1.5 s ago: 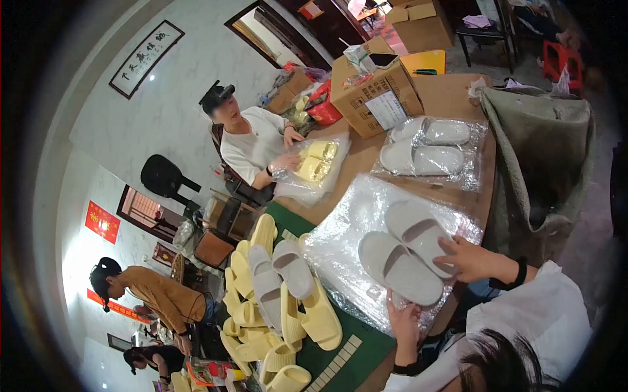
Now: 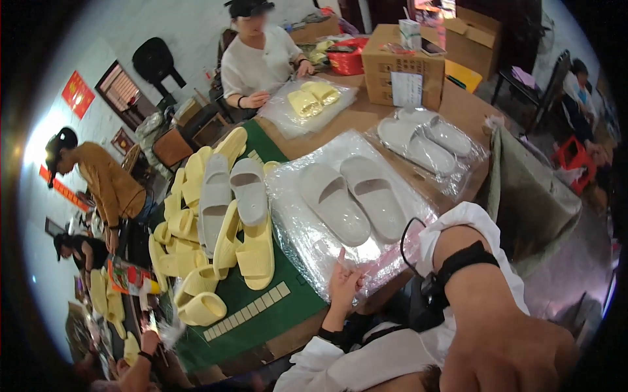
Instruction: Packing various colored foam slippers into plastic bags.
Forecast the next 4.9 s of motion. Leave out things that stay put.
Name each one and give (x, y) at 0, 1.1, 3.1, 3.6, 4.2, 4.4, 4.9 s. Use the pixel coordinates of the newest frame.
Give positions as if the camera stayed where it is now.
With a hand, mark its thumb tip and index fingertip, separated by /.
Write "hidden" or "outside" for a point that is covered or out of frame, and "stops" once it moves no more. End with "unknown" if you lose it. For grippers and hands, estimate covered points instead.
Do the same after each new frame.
clear plastic bag: (348, 209) (351, 213) (333, 192) (343, 214) (346, 216) (349, 212) (348, 210)
left hand: (360, 271)/(342, 250) (359, 272)/(342, 254) outside (358, 264)/(352, 248) (363, 266)/(349, 251) stops

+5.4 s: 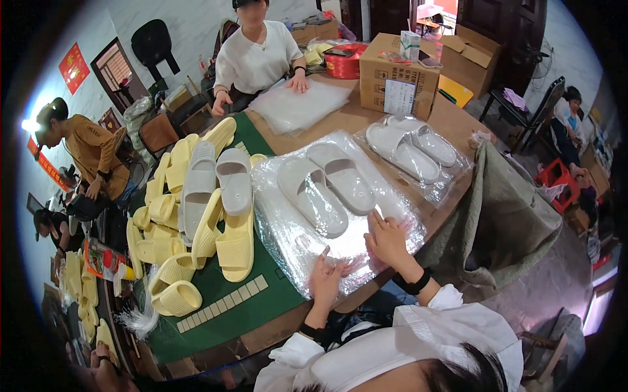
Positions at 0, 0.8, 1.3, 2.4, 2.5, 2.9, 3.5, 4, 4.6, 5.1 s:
pair of grey foam slippers: (327, 188) (325, 187) (356, 210) (405, 142) stops
clear plastic bag: (334, 204) (341, 206) (363, 219) (417, 157) stops
pair of yellow foam slippers: (225, 238) (225, 238) (225, 238) (225, 238) (225, 238) (225, 238) (226, 237) (218, 248) (229, 265) (325, 174)
left hand: (342, 264)/(328, 248) (341, 259)/(325, 245) (380, 281)/(380, 261) (349, 271)/(343, 256) (349, 271)/(343, 257) (309, 259)/(306, 244) (234, 263)/(234, 236) (230, 264)/(216, 251) (207, 249)/(217, 258) (273, 201)/(294, 183)
right hand: (368, 236)/(372, 215) (358, 278)/(351, 290) (379, 233)/(366, 239) (387, 225)/(392, 209) (364, 243)/(361, 227) (340, 262)/(331, 252) (338, 266)/(332, 253) (333, 271)/(328, 253) unknown

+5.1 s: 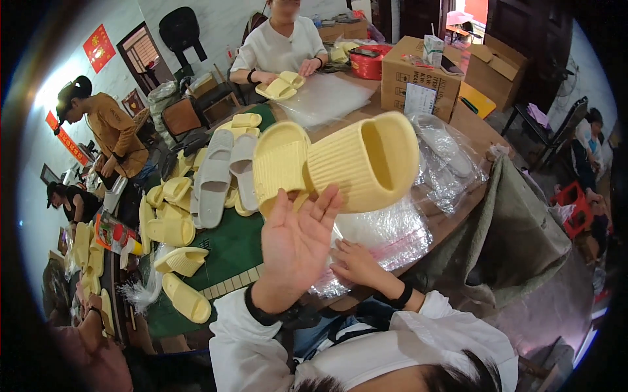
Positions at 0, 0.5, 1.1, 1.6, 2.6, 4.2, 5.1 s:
pair of yellow foam slippers: (329, 169) (370, 198) (366, 198) (360, 182) (355, 186) (385, 270) (391, 251)
clear plastic bag: (365, 223) (365, 223) (365, 223) (365, 223) (365, 223) (328, 212) (330, 210)
left hand: (278, 190)/(301, 175) (349, 229)/(352, 217) (352, 272)/(353, 254) (354, 273)/(354, 256) (354, 273)/(355, 255) (345, 263)/(344, 238) (343, 254)/(349, 238)
right hand: (334, 267)/(332, 249) (336, 270)/(332, 254) (375, 228)/(378, 201) (354, 204)/(361, 185) (334, 210)/(334, 199) (430, 286)/(406, 275) (397, 272)/(396, 254)

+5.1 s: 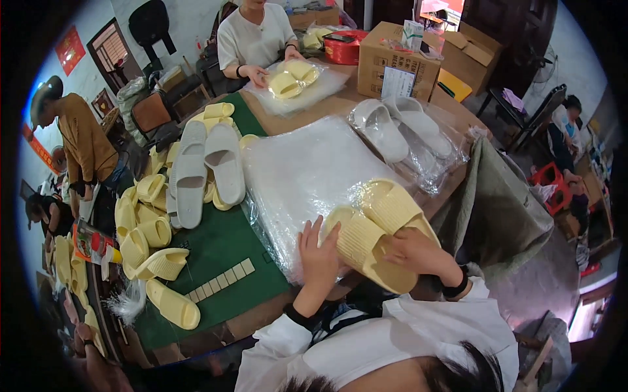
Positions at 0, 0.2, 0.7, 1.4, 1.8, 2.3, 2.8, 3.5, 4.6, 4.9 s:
pair of yellow foam slippers: (383, 235) (377, 236) (357, 216) (339, 188) (338, 189) (336, 184) (332, 180) (331, 177) (336, 185) (341, 184)
clear plastic bag: (324, 196) (322, 195) (327, 197) (328, 196) (329, 197) (329, 197) (329, 196) (329, 196) (335, 197) (342, 196)
left hand: (332, 242)/(336, 225) (342, 246)/(354, 232) (332, 243)/(303, 220) (327, 257)/(318, 223) (328, 254)/(319, 228) (329, 254)/(321, 226) (330, 254)/(321, 227) (330, 255)/(322, 227) (351, 255)/(352, 234) (350, 253)/(344, 230)
right hand: (388, 256)/(386, 238) (377, 256)/(376, 236) (356, 226)/(359, 208) (335, 212)/(338, 197) (356, 233)/(360, 232) (363, 227)/(369, 229) (363, 225)/(365, 217) (361, 225)/(363, 218) (372, 223)/(349, 230) (364, 223)/(358, 216)

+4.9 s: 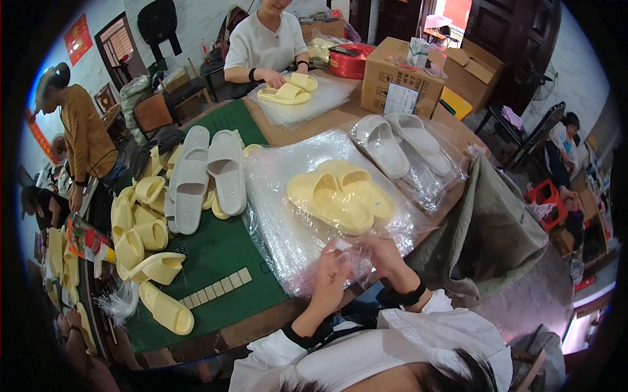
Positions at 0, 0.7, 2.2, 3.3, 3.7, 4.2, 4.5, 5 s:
pair of yellow foam slippers: (341, 198) (344, 113) (350, 118) stops
clear plastic bag: (341, 210) (364, 110) (356, 119) stops
pair of yellow foam slippers: (162, 288) (162, 288) (162, 288) (167, 279) (199, 263) (195, 134) (209, 137) (209, 137)
left hand: (348, 267)/(342, 244) (328, 259)/(318, 244) (234, 218)/(231, 212) (172, 272)/(158, 268) (198, 265)/(194, 256) (207, 121)/(203, 115) (203, 151)/(186, 138) (148, 223)/(118, 224)
right hand: (363, 237)/(356, 230) (391, 133)/(378, 121) (327, 257)/(324, 244) (326, 257)/(325, 241) (326, 258)/(325, 241) (326, 258)/(323, 242) (327, 259)/(324, 242) (332, 261)/(329, 243)

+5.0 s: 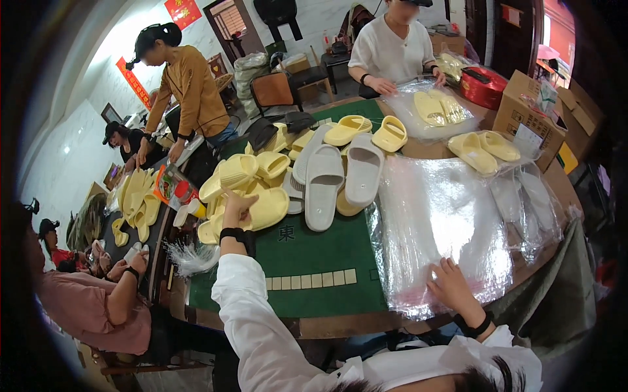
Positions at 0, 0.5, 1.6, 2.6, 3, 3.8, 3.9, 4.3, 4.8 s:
pair of yellow foam slippers: (243, 192) (259, 184) (362, 129) stops
pair of yellow foam slippers: hidden (219, 183) (236, 185) (293, 102) (362, 110) stops
pair of yellow foam slippers: hidden hidden (260, 207) (260, 207) (260, 207) (265, 196) (262, 198) (267, 191) (243, 188)
left hand: (254, 197)/(218, 188) (248, 187)/(242, 181) (234, 205)/(215, 204) (290, 103)/(280, 94) (257, 168)/(244, 161) (256, 189)/(243, 187) (254, 192)/(239, 189) (254, 193)/(251, 198) (233, 187)/(224, 187)

